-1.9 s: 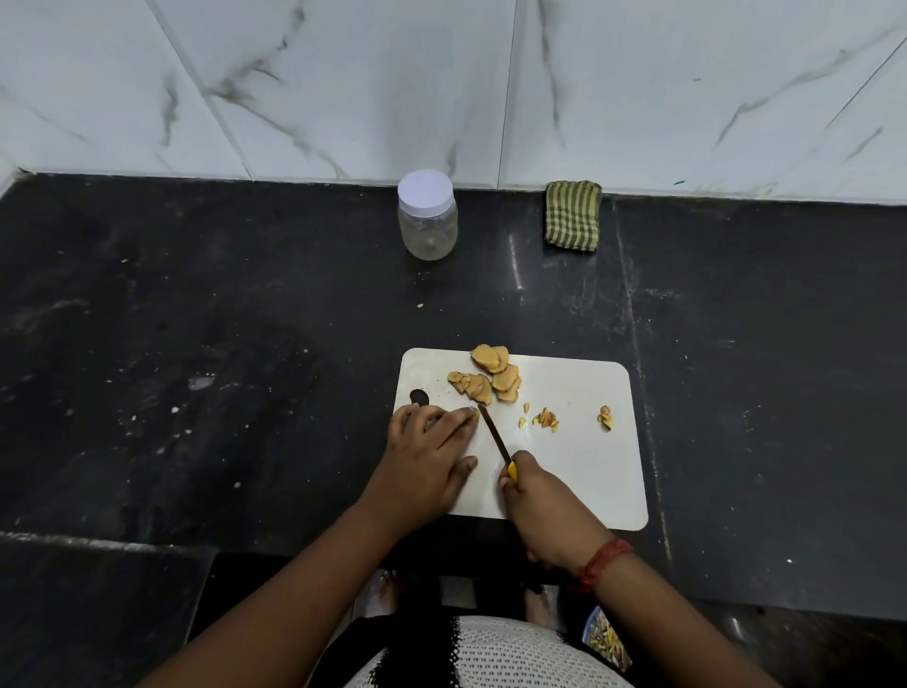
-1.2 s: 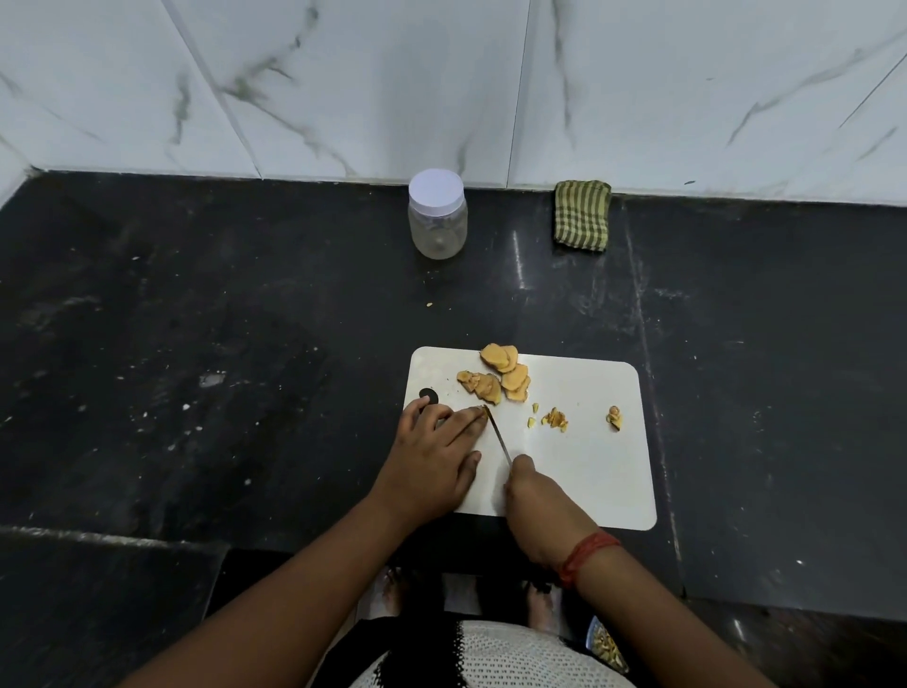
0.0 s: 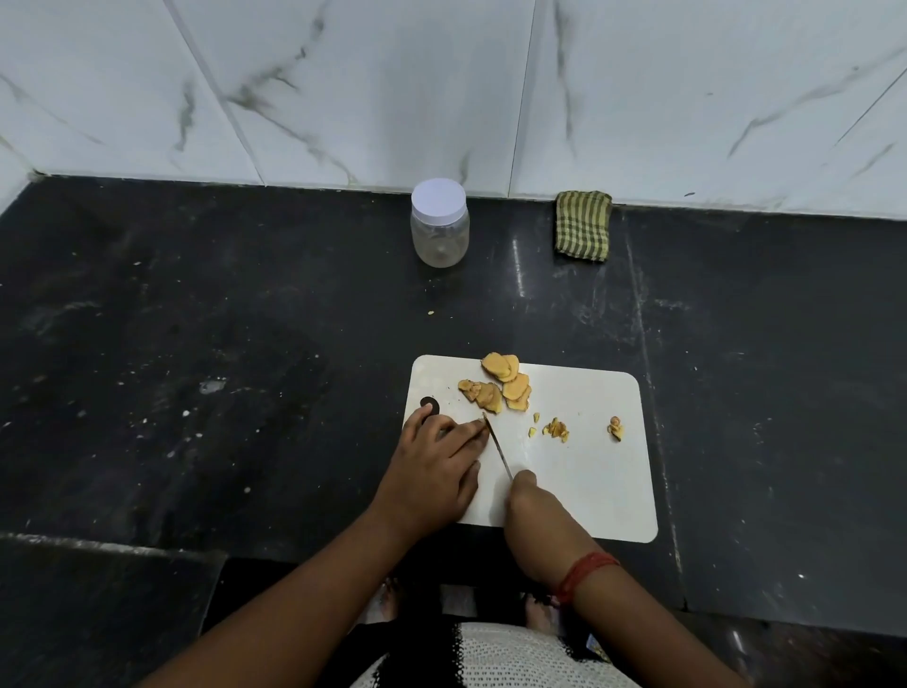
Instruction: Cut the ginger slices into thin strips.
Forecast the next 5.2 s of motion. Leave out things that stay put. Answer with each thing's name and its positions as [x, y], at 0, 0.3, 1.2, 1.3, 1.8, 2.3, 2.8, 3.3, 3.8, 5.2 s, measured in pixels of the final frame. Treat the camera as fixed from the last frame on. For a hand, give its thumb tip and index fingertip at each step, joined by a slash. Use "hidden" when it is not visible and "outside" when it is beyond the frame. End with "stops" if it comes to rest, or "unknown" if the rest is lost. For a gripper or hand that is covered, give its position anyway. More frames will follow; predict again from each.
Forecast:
yellow-handled knife: [510, 474] [512, 473] [533, 491] [528, 488] [513, 480] [516, 476] [510, 481] [530, 488] [569, 481] [602, 458]
small ginger slice: [486, 427] [488, 427] [485, 426] [485, 427] [485, 429] [482, 428] [484, 431] [490, 437] [533, 429] [539, 431]
left hand: [475, 462]/[482, 432] [473, 461]/[483, 433] [469, 468]/[484, 430] [471, 471]/[483, 429] [472, 469]/[480, 429] [472, 469]/[480, 429] [470, 470]/[479, 431] [471, 469]/[480, 434] [515, 472]/[518, 435] [494, 371]/[507, 361]
right hand: [523, 500]/[515, 476] [524, 499]/[516, 478] [542, 517]/[533, 509] [535, 510]/[527, 500] [524, 504]/[516, 502] [510, 494]/[512, 492] [523, 513]/[517, 475] [514, 501]/[519, 511] [553, 494]/[562, 512] [584, 474]/[588, 492]

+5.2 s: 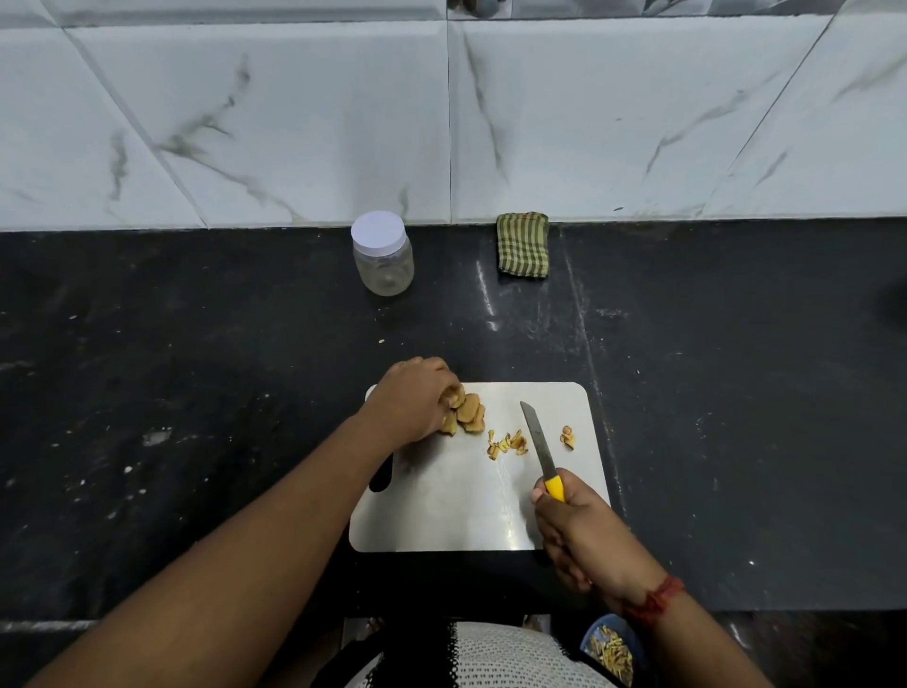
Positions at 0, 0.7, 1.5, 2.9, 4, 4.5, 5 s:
yellow-handled knife: [550, 471] [528, 466] [483, 491] [467, 507] [459, 510] [450, 490] [446, 487]
ginger slice with brown skin: hidden [418, 415] [419, 451] stops
left hand: [446, 395]/[460, 383] [425, 415]/[422, 395] [417, 486]/[416, 450] stops
right hand: [534, 490]/[540, 507] [515, 485]/[522, 503] [475, 506]/[481, 521] [479, 541]/[473, 516] [472, 547]/[469, 510] [461, 512]/[455, 506] [456, 514]/[454, 498]

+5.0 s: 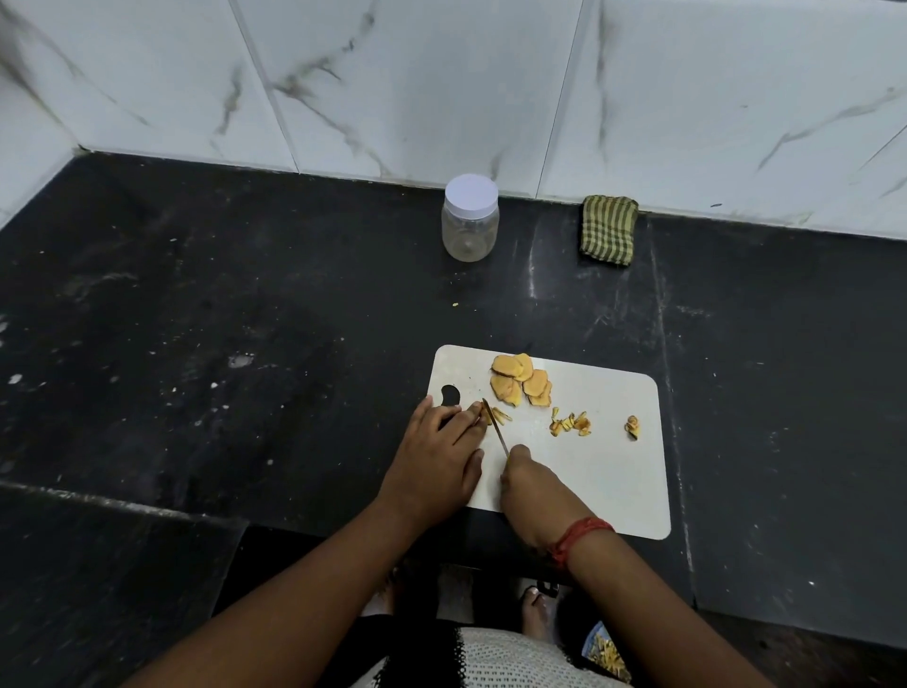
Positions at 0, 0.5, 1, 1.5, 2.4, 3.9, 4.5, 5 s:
yellow-handled knife: [507, 452] [508, 456] [518, 476] [513, 456] [510, 451] [513, 444] [511, 442] [517, 453]
right hand: [515, 478]/[513, 464] [520, 484]/[517, 464] [531, 507]/[529, 480] [521, 479]/[516, 471] [523, 480]/[521, 458] [529, 471]/[519, 452] [529, 470]/[520, 446] [533, 484]/[524, 462]

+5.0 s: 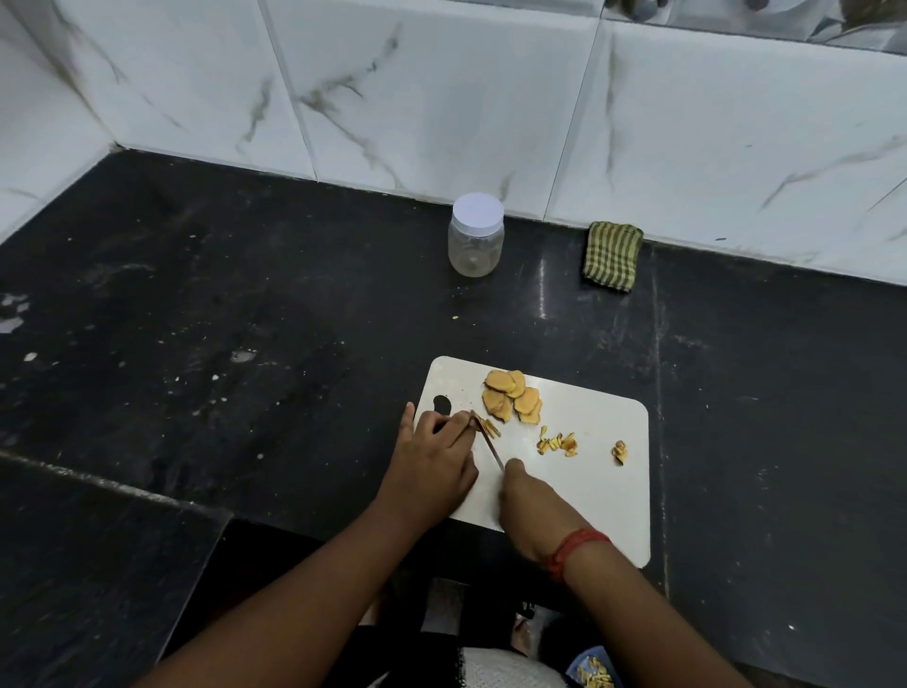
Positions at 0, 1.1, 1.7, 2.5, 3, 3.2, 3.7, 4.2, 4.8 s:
right hand: [514, 498]/[508, 476] [510, 488]/[506, 475] [510, 490]/[508, 468] [489, 484]/[493, 483] [483, 478]/[490, 489] [487, 476]/[490, 480] [489, 474]/[492, 477] [491, 473]/[493, 471] [488, 473]/[499, 479]

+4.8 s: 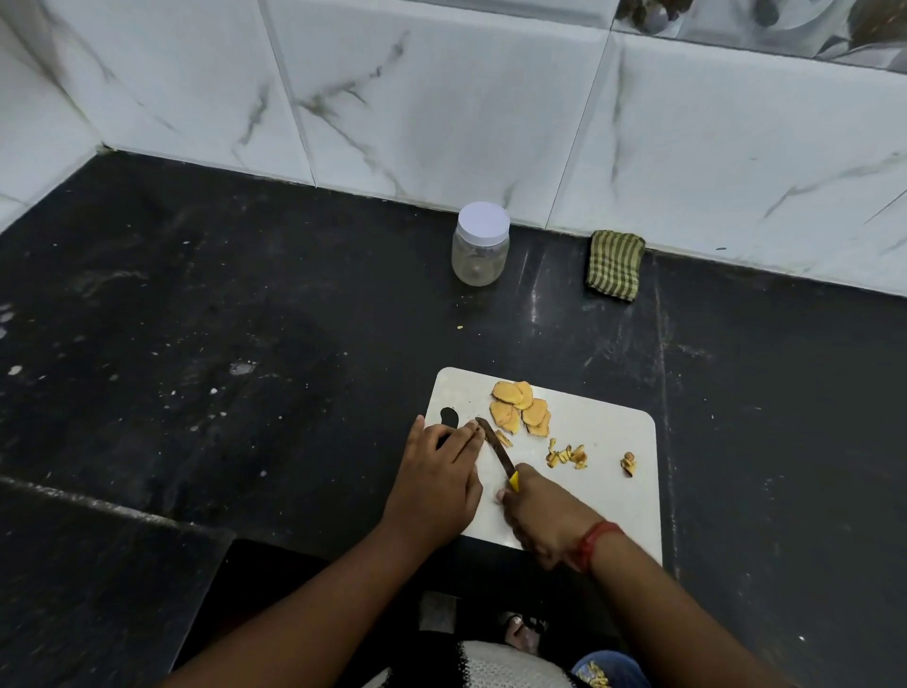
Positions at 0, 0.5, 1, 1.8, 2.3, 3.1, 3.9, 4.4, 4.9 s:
yellow-handled knife: [510, 471] [506, 477] [517, 477] [518, 479] [514, 475] [514, 472] [517, 496] [544, 497] [528, 489]
ginger slice with brown skin: [482, 430] [485, 431] [485, 433] [488, 431] [494, 433] [496, 432] [498, 437] stops
left hand: [472, 473]/[475, 435] [471, 473]/[476, 433] [472, 472]/[477, 436] [479, 426]/[477, 424] [478, 423]/[478, 421] [482, 424]/[481, 424] [480, 424]/[480, 424] [480, 430]/[481, 422] [489, 438]/[488, 426]
right hand: [498, 490]/[510, 497] [508, 504]/[509, 495] [507, 494]/[518, 501] [505, 495]/[515, 506] [511, 496]/[518, 496] [505, 489]/[515, 492] [521, 526]/[519, 513] [539, 511]/[542, 513] [525, 505]/[531, 510]

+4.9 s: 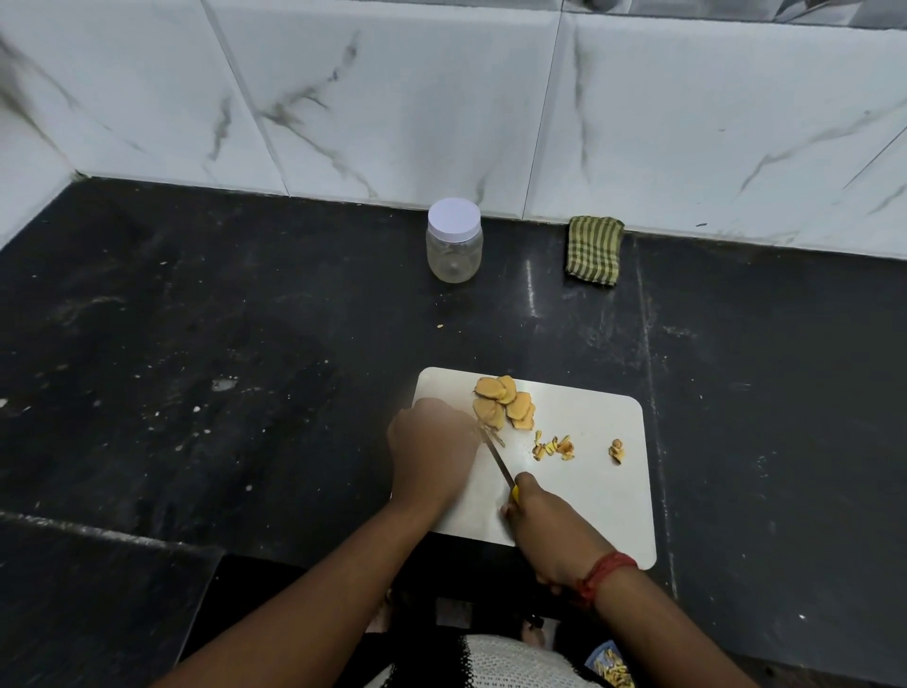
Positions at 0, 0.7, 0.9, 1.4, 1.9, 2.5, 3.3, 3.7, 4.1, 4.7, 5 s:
yellow-handled knife: [512, 484] [509, 484] [504, 478] [529, 489] [570, 491] [593, 485] [629, 474] [619, 491] [597, 488] [610, 453] [624, 442]
ginger slice with brown skin: [486, 434] [486, 434] [486, 434] [497, 438] [539, 446] [553, 443] [553, 445] [541, 446] stops
left hand: [473, 434]/[472, 423] [471, 436]/[467, 430] [469, 435]/[463, 433] [473, 438]/[470, 435] [521, 444]/[521, 434] [545, 420]/[557, 415] [558, 423]/[552, 427] [528, 452]/[528, 438] [533, 460]/[534, 438] [521, 423]/[532, 412] [506, 424]/[516, 411]
right hand: [509, 500]/[516, 504] [508, 503]/[511, 500] [507, 501]/[510, 498] [522, 503]/[528, 507] [560, 505]/[566, 522] [575, 499]/[583, 509] [608, 490]/[616, 496] [609, 504]/[615, 524] [594, 505]/[595, 512] [601, 468]/[613, 482] [616, 460]/[628, 472]

